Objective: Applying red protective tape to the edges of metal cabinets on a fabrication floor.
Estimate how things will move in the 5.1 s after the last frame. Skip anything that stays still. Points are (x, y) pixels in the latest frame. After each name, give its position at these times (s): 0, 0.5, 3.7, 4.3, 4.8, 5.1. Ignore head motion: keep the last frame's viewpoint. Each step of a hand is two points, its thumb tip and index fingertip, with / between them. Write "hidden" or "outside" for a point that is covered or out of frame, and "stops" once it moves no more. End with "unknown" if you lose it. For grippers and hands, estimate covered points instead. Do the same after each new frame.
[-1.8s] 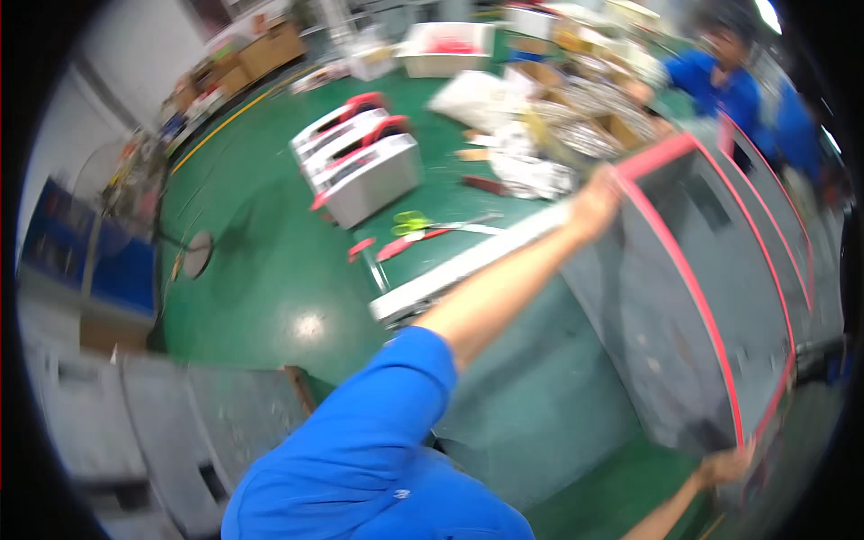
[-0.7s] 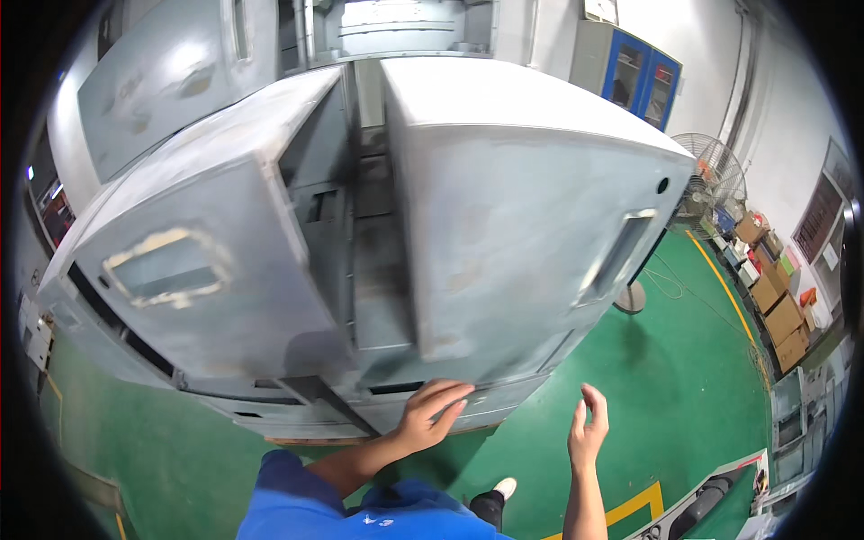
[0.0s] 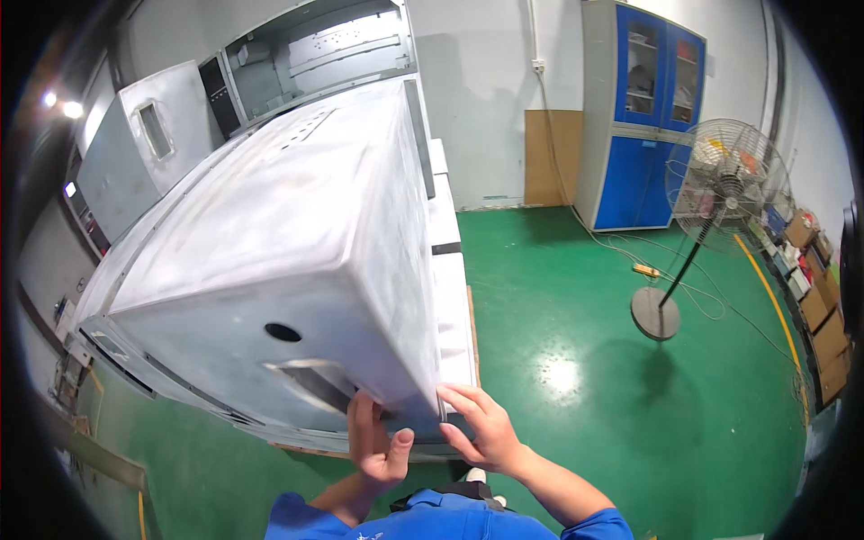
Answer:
gray metal cabinet with perforated back: (290, 256) (302, 261) (282, 517) outside hidden hidden
left hand: (410, 434)/(368, 386) (433, 388)/(350, 386) unknown
right hand: (444, 423)/(444, 388) (449, 223)/(443, 221) (98, 121)/(110, 144) unknown

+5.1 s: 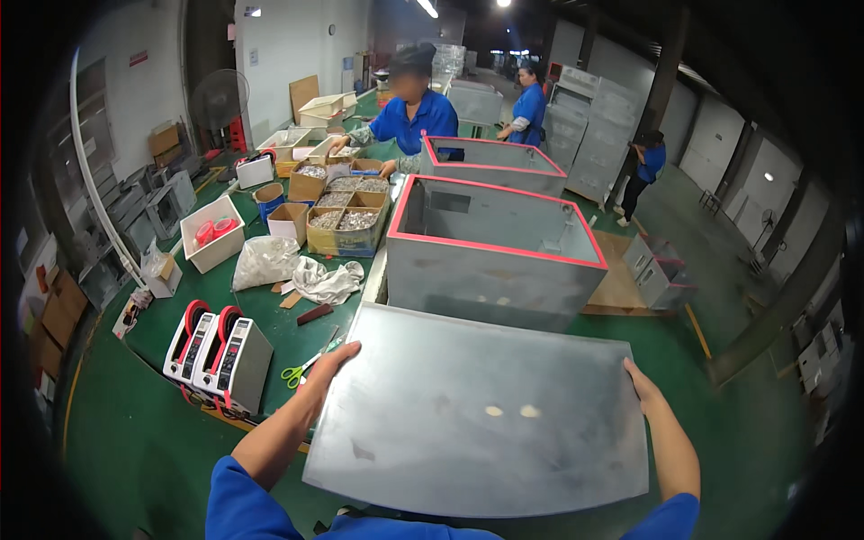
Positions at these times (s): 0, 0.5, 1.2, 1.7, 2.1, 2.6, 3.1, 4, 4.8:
gray metal cabinet with perforated back: (479, 412) (475, 413) (481, 391) (474, 388) (468, 376) (458, 347) (409, 359) (396, 373) (396, 373)
long red tape strip: hidden hidden hidden hidden hidden hidden hidden (204, 457) (155, 486)
small clear plastic bag: hidden hidden hidden hidden hidden hidden hidden (282, 458) (299, 531)
left hand: (356, 350)/(371, 359) (342, 343)/(353, 352) (432, 506)/(440, 492) (449, 493)/(444, 488) (468, 499)/(461, 494) (469, 414)/(467, 410) (296, 432)/(298, 428) (215, 488)/(212, 488) (76, 435)/(82, 434)
right hand: (625, 359)/(610, 370) (545, 501)/(562, 459) (547, 421)/(534, 405) (562, 337)/(551, 331) (531, 291)/(537, 283) (503, 268)/(502, 254) (453, 389)/(436, 375) (350, 518)/(355, 513) (292, 489)/(290, 489)

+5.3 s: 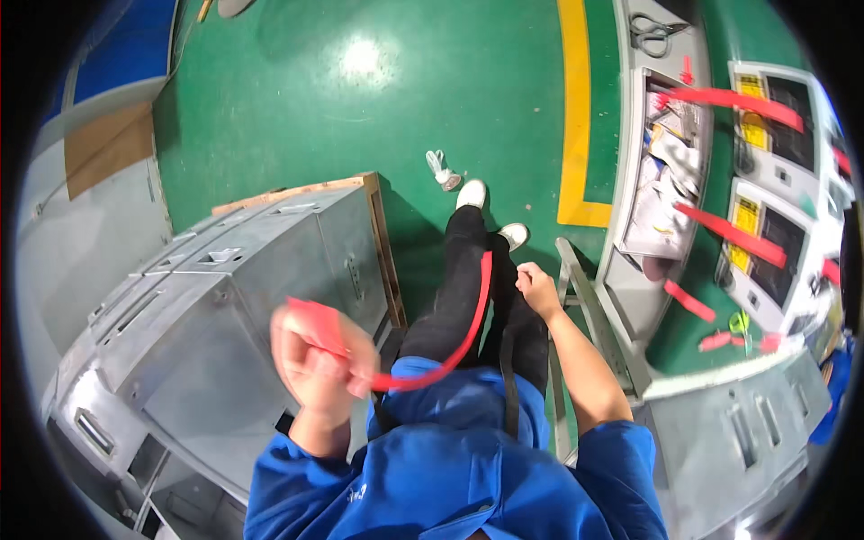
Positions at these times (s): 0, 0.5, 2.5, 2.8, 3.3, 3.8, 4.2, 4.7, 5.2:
long red tape strip: (432, 374) (459, 285) (481, 264) (515, 349) (586, 517) outside outside outside outside
left hand: (320, 357)/(325, 345) (415, 295)/(422, 292) (460, 275)/(464, 277) (512, 355)/(521, 343) (548, 471)/(562, 462) outside outside outside outside
right hand: (520, 272)/(518, 268) (443, 194)/(433, 185) (489, 260)/(501, 234) (540, 365)/(545, 360) outside outside outside outside outside

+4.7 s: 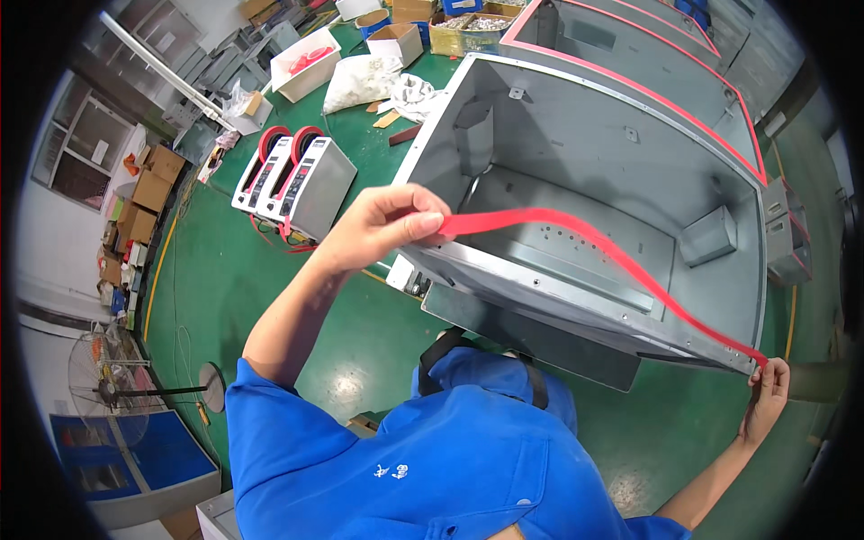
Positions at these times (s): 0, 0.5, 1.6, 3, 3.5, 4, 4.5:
long red tape strip: (601, 243) (578, 268) (561, 266) (566, 324) (591, 377) (668, 307) (653, 309)
left hand: (434, 218)/(439, 222) (405, 280)/(400, 272) (403, 236)/(390, 220) (347, 312)/(351, 285) (427, 358)/(426, 355) (371, 225)/(366, 222) (360, 209)/(360, 198)
right hand: (771, 364)/(767, 366) (767, 380)/(765, 380) (774, 369)/(772, 368) (804, 390)/(804, 373) (796, 377)/(793, 372) (786, 347)/(785, 342) (761, 352)/(759, 354)

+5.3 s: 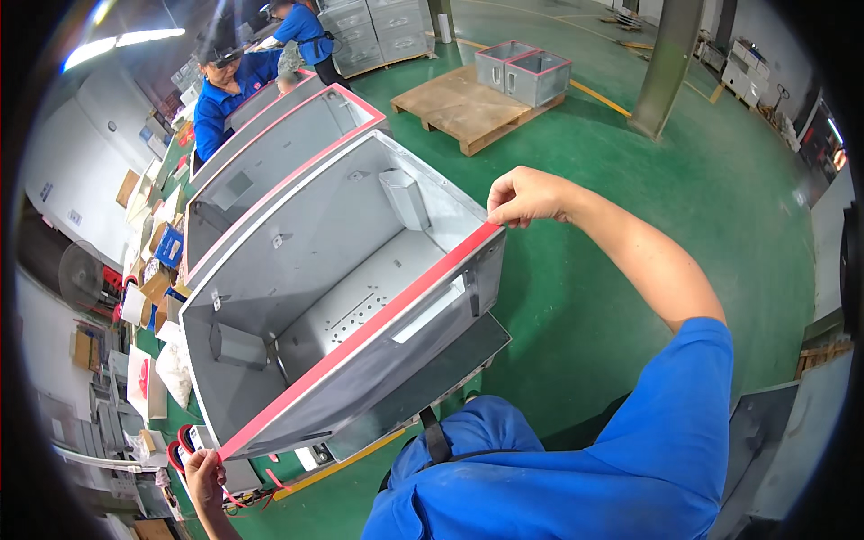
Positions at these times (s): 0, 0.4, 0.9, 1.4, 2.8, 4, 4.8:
long red tape strip: (362, 335) (365, 332) (369, 329) (369, 330) (368, 338) (345, 355) (336, 363)
right hand: (492, 221)/(498, 219) (493, 222)/(498, 220) (493, 222)/(499, 220) (493, 223)/(499, 219) (495, 216)/(499, 218) (498, 234)/(492, 216) (419, 322)/(390, 299)

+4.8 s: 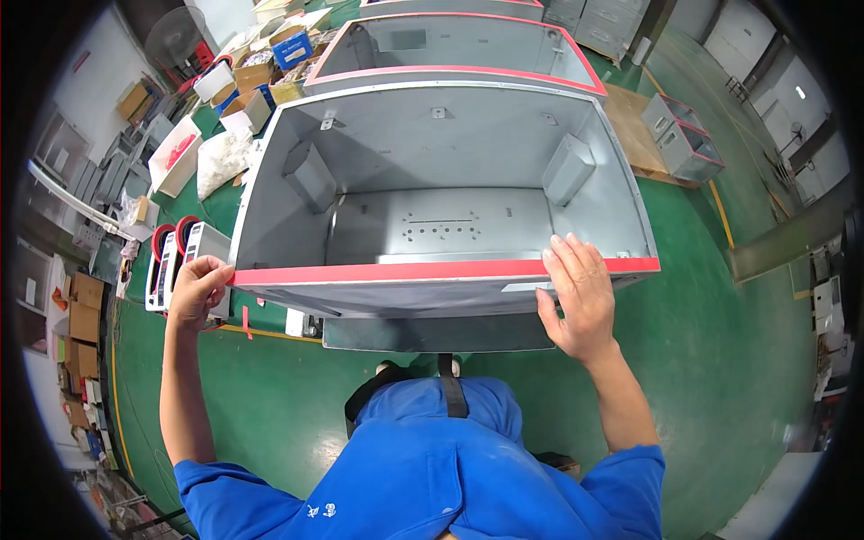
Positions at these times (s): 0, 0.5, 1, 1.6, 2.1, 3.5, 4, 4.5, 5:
long red tape strip: (443, 270) (440, 271) (438, 271) (412, 271) (419, 268) (368, 266) (348, 274) (343, 272) (334, 273)
left hand: (228, 268)/(223, 276) (230, 270)/(223, 276) (230, 271)/(223, 277) (235, 269)/(231, 272) (236, 268)/(234, 272) (244, 267)/(241, 273) (245, 270)/(245, 277) stops

